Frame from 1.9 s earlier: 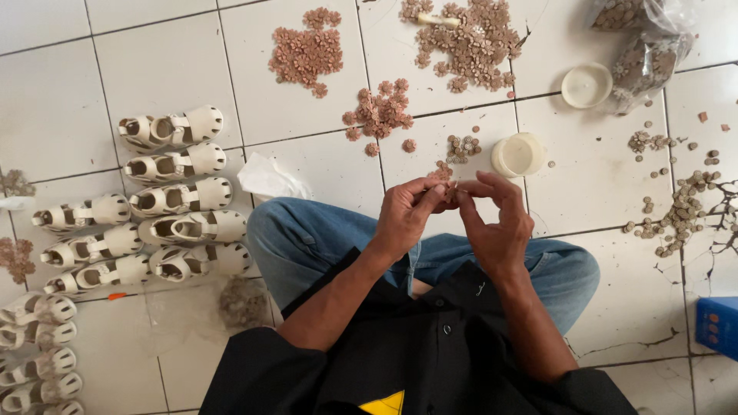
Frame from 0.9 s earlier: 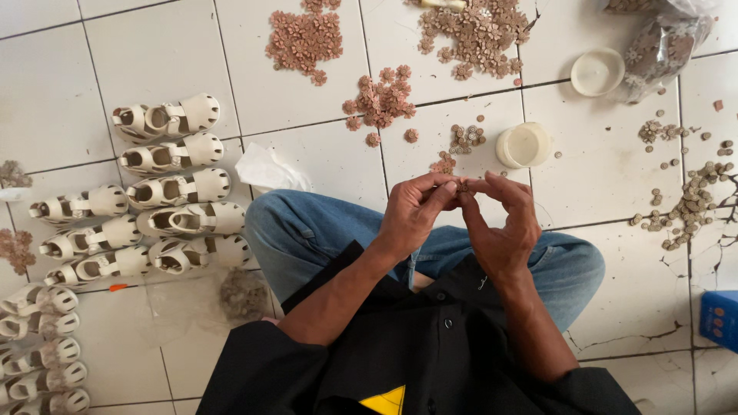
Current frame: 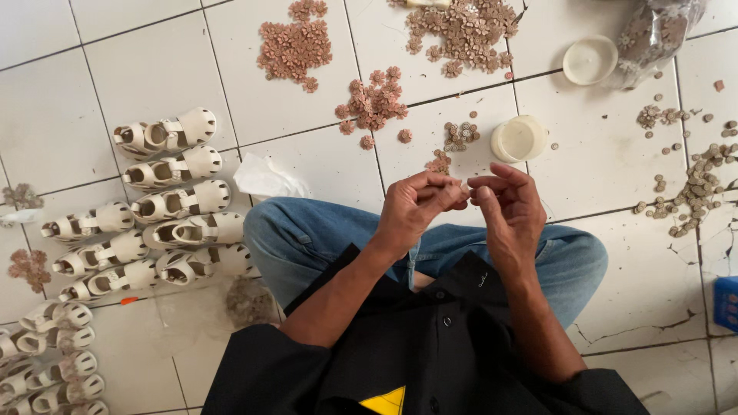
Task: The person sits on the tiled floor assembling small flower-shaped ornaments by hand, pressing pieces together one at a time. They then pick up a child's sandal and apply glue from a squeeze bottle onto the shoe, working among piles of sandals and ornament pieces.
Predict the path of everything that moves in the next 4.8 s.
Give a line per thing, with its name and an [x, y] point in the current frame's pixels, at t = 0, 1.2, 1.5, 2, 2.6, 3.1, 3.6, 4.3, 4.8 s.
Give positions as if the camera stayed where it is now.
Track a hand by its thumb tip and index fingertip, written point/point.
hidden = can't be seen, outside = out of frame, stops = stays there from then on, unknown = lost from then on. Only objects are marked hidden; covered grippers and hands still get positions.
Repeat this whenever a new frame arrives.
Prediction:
pink flower ornament: [460, 189] [387, 144] [391, 133] stops
pink flower ornament: hidden hidden hidden hidden hidden hidden [446, 130] [446, 127] [455, 159]
left hand: [452, 188]/[461, 186] [389, 133]/[385, 137] [387, 112]/[386, 106] [412, 122]/[401, 136] [403, 126]/[402, 127] [427, 150]/[422, 140] [445, 131]/[438, 123] [442, 129]/[438, 120] [451, 155]/[457, 149]
right hand: [482, 190]/[493, 167] [483, 185]/[499, 163] [496, 172]/[515, 149] [452, 123]/[467, 96] [417, 125]/[418, 103] [484, 118]/[495, 100] [494, 109]/[512, 97] [496, 132]/[501, 129] [460, 157]/[482, 126]

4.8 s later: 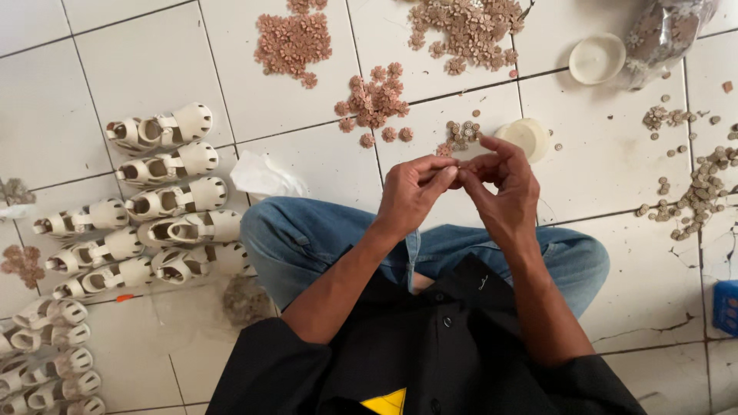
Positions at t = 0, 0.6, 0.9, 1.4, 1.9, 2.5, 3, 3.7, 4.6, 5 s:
pink flower ornament: [457, 173] [458, 166] [464, 166] [467, 165] [440, 161] [398, 146] [418, 156] [435, 166] [438, 172] [442, 182]
left hand: [453, 170]/[459, 162] [447, 165]/[458, 160] [447, 164]/[460, 160] [448, 163]/[460, 157] [418, 150]/[429, 147] [367, 110]/[379, 110] [388, 132]/[399, 130] [403, 153]/[416, 150] [408, 162]/[422, 159] [435, 178]/[442, 175]
right hand: [462, 172]/[485, 140] [476, 176]/[485, 157] [466, 179]/[463, 170] [462, 175]/[458, 163] [493, 166]/[513, 148] [427, 77]/[424, 56] [421, 140]/[446, 115] [419, 163]/[435, 142] [441, 163]/[459, 135] [447, 171]/[469, 145]

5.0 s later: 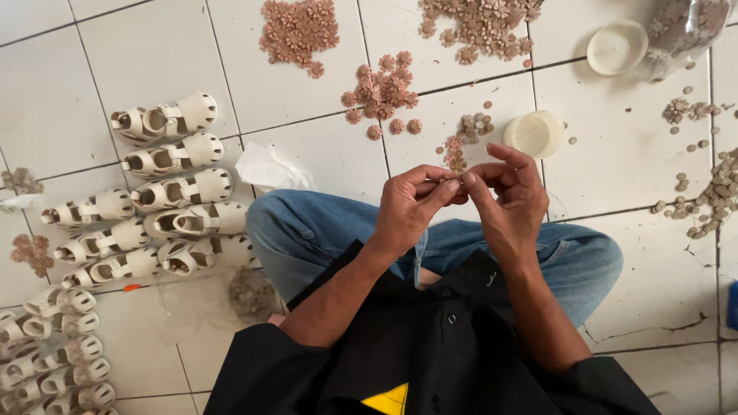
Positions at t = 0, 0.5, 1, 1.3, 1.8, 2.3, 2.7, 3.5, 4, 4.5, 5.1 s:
pink flower ornament: [457, 181] [452, 180] [421, 109] stops
pink flower ornament: hidden hidden hidden hidden hidden hidden [455, 147] [441, 183] [437, 170] [443, 160] [452, 168]
left hand: [455, 184]/[462, 179] [450, 183]/[450, 164] [390, 141]/[390, 131] [398, 133]/[399, 138] [408, 150]/[408, 169] [394, 143]/[397, 161] [406, 151]/[405, 159] [430, 168]/[437, 181] [433, 159]/[440, 160] [432, 149]/[445, 152] [442, 162]/[454, 162]
right hand: [468, 175]/[492, 148] [465, 171]/[485, 147] [424, 66]/[431, 47] [440, 73]/[452, 51] [455, 143]/[469, 120] [457, 122]/[466, 99] [444, 141]/[459, 114] [452, 184]/[463, 160] [505, 138]/[529, 115] [519, 131]/[535, 128] [467, 189]/[463, 174]

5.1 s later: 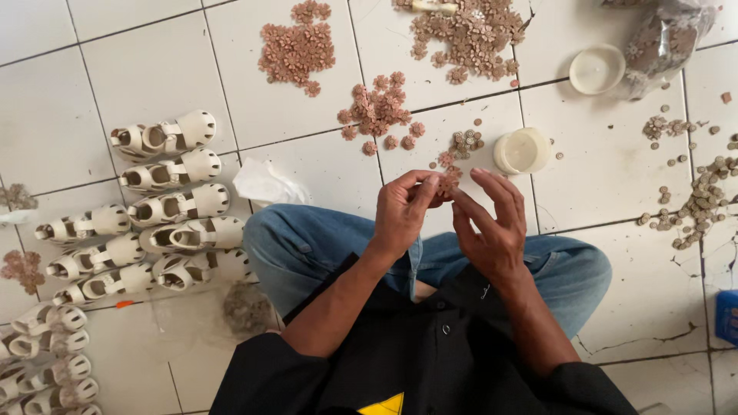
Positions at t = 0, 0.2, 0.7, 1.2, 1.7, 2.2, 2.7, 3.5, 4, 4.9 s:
pink flower ornament: [446, 184] [447, 184] [449, 183] [428, 184] [400, 174] [413, 175] [429, 181] [434, 189] stops
left hand: [436, 179]/[448, 178] [436, 179]/[448, 178] [443, 176]/[451, 176] [418, 168]/[428, 171] [384, 154]/[395, 157] [394, 159]/[406, 160] [406, 168]/[419, 170] [416, 175]/[431, 176] [426, 183]/[435, 180] [427, 180]/[434, 175]
right hand: [460, 203]/[457, 190] [456, 201]/[451, 186] [456, 196]/[452, 181] [499, 176]/[516, 157] [422, 145]/[418, 123] [430, 170]/[451, 149] [435, 177]/[451, 162] [442, 181]/[461, 157] [454, 179]/[471, 157] [451, 180]/[463, 157]

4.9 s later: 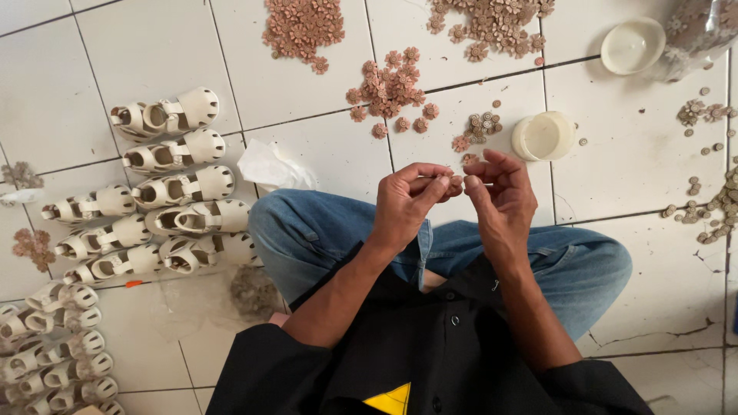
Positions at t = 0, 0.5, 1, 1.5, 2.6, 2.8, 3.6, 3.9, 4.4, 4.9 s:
pink flower ornament: [454, 183] [445, 181] [450, 138] [454, 99] stops
pink flower ornament: [469, 160] [469, 160] [469, 160] [469, 160] [469, 160] [444, 166] [369, 174] [353, 166] [432, 171] [463, 177]
left hand: [444, 179]/[452, 173] [446, 180]/[439, 155] [429, 155]/[425, 144] [427, 146]/[425, 164] [428, 167]/[426, 169] [418, 164]/[416, 169] [366, 144]/[372, 148] [337, 142]/[349, 147] [427, 162]/[438, 171] [454, 174]/[461, 167]
right hand: [471, 179]/[486, 154] [456, 183]/[474, 156] [465, 66]/[477, 44] [508, 99]/[523, 72] [455, 157]/[467, 127] [440, 162]/[449, 132] [394, 171]/[402, 137] [344, 164]/[339, 141] [436, 173]/[444, 142] [472, 186]/[476, 158]

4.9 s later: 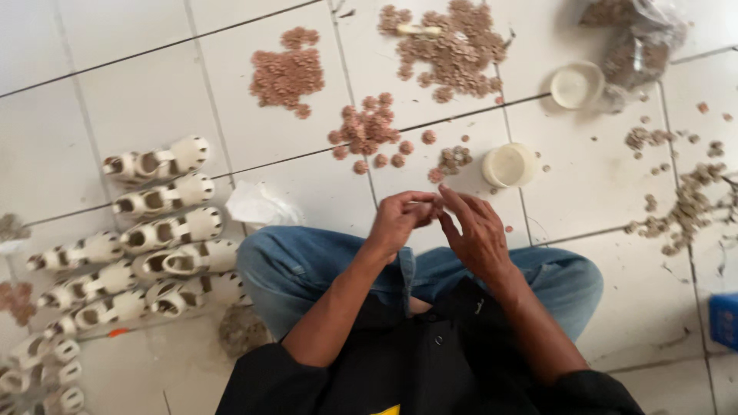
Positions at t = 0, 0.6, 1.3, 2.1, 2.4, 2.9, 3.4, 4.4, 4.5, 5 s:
pink flower ornament: [437, 205] [418, 190] [425, 199] [428, 200] [423, 202] [392, 185] [394, 184] [400, 198] [401, 202] [397, 205]
left hand: [430, 203]/[436, 196] [410, 183]/[417, 180] [418, 191]/[429, 188] [421, 198]/[429, 193] [414, 196]/[422, 193] [382, 179]/[393, 180] [385, 178]/[394, 177] [390, 193]/[400, 190] [391, 197]/[401, 195] [386, 198]/[397, 197]
right hand: [446, 212]/[446, 188] [477, 164]/[496, 152] [448, 215]/[446, 200] [433, 212]/[427, 201] [431, 214]/[435, 208] [444, 143]/[447, 123] [434, 143]/[436, 130] [451, 165]/[460, 159] [452, 168]/[458, 163] [454, 175]/[455, 161]

